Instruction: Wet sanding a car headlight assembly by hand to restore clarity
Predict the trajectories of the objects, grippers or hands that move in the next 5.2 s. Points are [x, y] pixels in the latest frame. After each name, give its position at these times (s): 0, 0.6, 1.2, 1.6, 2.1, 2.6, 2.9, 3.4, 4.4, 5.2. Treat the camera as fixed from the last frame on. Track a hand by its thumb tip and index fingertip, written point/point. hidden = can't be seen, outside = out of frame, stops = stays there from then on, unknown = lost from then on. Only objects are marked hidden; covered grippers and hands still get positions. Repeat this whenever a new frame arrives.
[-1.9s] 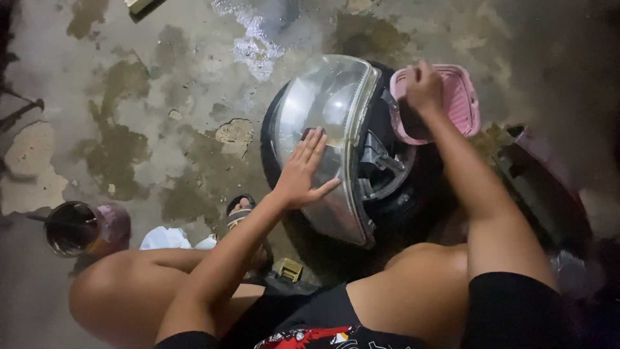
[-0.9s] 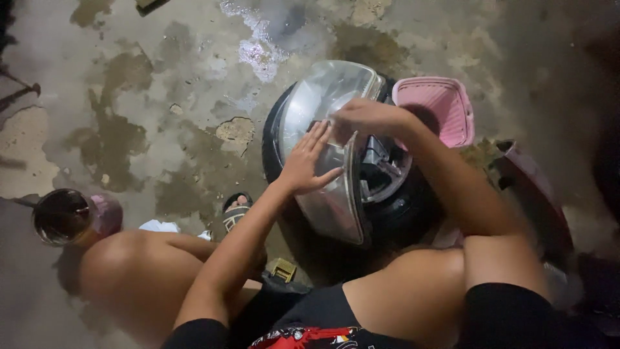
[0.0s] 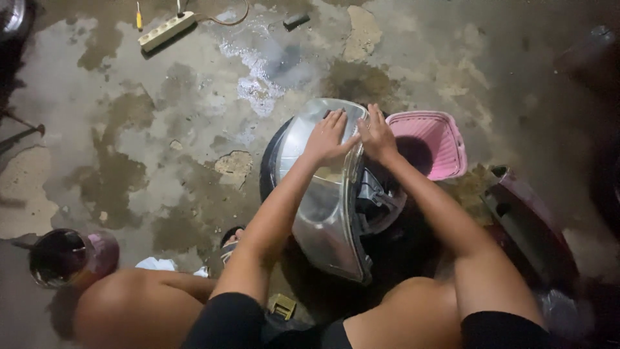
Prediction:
small dark sandpaper piece: [331, 115] [309, 168] [314, 157] [305, 176] [307, 168] [311, 149] [310, 167] [316, 158] [312, 171] [321, 161]
left hand: [361, 138]/[345, 113] [337, 212]/[324, 168] [342, 196]/[326, 154] [332, 224]/[320, 175] [332, 212]/[320, 167] [338, 190]/[325, 147] [334, 216]/[326, 166] [341, 204]/[329, 158] [337, 223]/[327, 172] [342, 210]/[333, 161]
right hand: [358, 121]/[370, 107] [354, 120]/[363, 109] [352, 117]/[362, 106] [350, 116]/[357, 105] [350, 118]/[359, 107] stops

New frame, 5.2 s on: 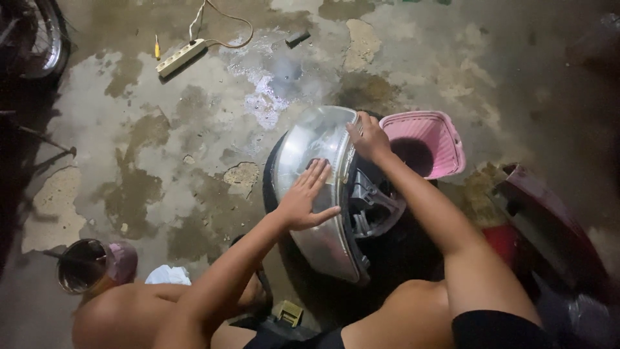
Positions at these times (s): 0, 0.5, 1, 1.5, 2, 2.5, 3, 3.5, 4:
small dark sandpaper piece: [317, 165] [331, 133] [340, 106] [334, 111] [311, 155] [313, 155] [336, 112] [322, 132] [304, 171]
clear car headlight assembly: [320, 192] [323, 191] [326, 189] [323, 192] [322, 193] [321, 195] [331, 197] stops
left hand: [339, 213]/[330, 165] [356, 162]/[344, 133] [366, 119]/[352, 104] [362, 128]/[348, 109] [335, 193]/[325, 154] [333, 191]/[326, 155] [364, 118]/[356, 108] [342, 153]/[333, 132] [323, 208]/[318, 170]
right hand: [347, 125]/[356, 116] [354, 123]/[361, 116] [364, 127]/[366, 113] [363, 128]/[365, 113] [360, 128]/[365, 117] [362, 129]/[367, 121] stops

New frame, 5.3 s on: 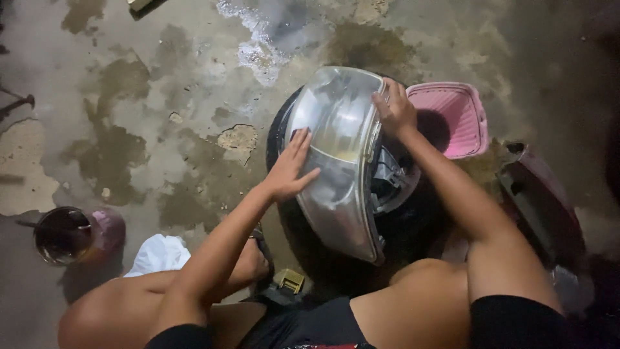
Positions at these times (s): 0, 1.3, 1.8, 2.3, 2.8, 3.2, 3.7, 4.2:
small dark sandpaper piece: [299, 135] [306, 96] [291, 159] [297, 113] [309, 112] [291, 161] [299, 163] [328, 137]
left hand: [319, 173]/[312, 134] [327, 121]/[316, 94] [318, 190]/[299, 152] [322, 133]/[307, 107] [330, 135]/[319, 104] [320, 201]/[310, 161] [333, 206]/[320, 161] [358, 179]/[341, 135]
right hand: [373, 95]/[383, 82] [382, 94]/[390, 78] [378, 91]/[387, 78] [374, 86]/[384, 75] [376, 89]/[385, 73] [418, 94]/[417, 103] [401, 106]/[399, 117] [361, 107]/[369, 117]

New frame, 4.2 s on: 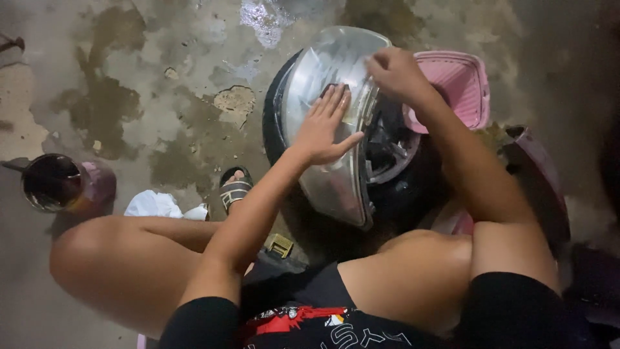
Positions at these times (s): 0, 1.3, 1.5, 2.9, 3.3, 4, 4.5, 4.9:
small dark sandpaper piece: [333, 91] [352, 103] [348, 108] [333, 100] [337, 124] [347, 106] [381, 35] [380, 31]
clear car headlight assembly: [332, 125] [336, 114] [336, 113] [330, 113] [329, 114] [333, 112] [338, 119] [341, 115]
left hand: [359, 135]/[347, 91] [383, 149]/[363, 104] [381, 155]/[358, 109] [368, 138]/[343, 96] [369, 170]/[349, 123] [371, 146]/[356, 104] [405, 62]/[389, 34] [405, 55]/[389, 30]
right hand: [369, 61]/[376, 75] [383, 58]/[392, 38] [381, 56]/[391, 35] [371, 47]/[382, 32] [369, 47]/[380, 32] [375, 55]/[391, 39] [387, 67]/[399, 46] [392, 65]/[407, 45]

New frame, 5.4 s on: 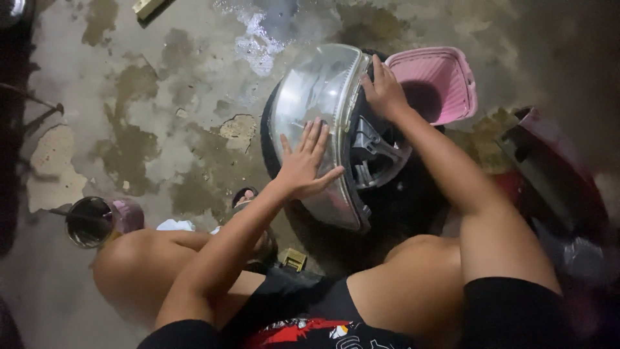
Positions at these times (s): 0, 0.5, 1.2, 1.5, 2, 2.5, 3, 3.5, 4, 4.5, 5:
small dark sandpaper piece: [315, 127] [339, 65] [320, 85] [300, 142] [298, 132] [296, 143] [299, 127] [301, 118] [296, 126] [286, 142] [283, 138]
left hand: [340, 171]/[325, 127] [361, 83]/[350, 59] [346, 116]/[332, 80] [326, 185]/[310, 139] [328, 170]/[313, 128] [326, 181]/[309, 137] [332, 165]/[314, 121] [331, 154]/[312, 114] [328, 162]/[309, 121] [316, 177]/[300, 138] [311, 164]/[294, 131]

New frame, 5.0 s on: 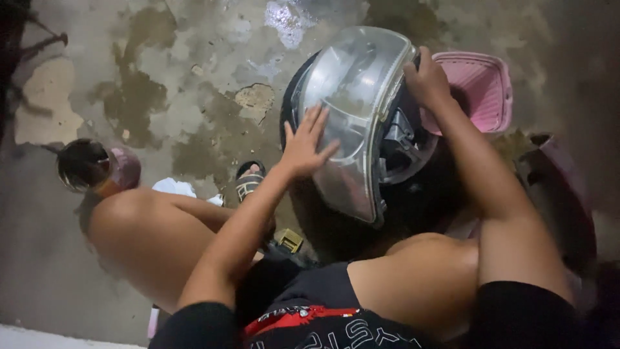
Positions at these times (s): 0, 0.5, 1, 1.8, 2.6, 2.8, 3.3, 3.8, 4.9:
small dark sandpaper piece: [315, 112] [324, 97] [321, 104] [339, 118] [332, 116] [325, 104] [321, 98] [313, 107] [370, 35]
left hand: [338, 145]/[327, 108] [349, 130]/[335, 92] [349, 138]/[337, 98] [361, 171]/[351, 118] [355, 160]/[345, 115] [348, 137]/[336, 100] [342, 134]/[332, 95] [335, 145]/[323, 105] [386, 56]/[379, 33]
right hand: [409, 64]/[420, 49] [416, 56]/[425, 51] [416, 56]/[428, 47] [405, 59]/[414, 55] [404, 52]/[411, 52] [402, 54]/[414, 47] [406, 51]/[418, 42] [411, 51]/[421, 43] [421, 62]/[432, 49]

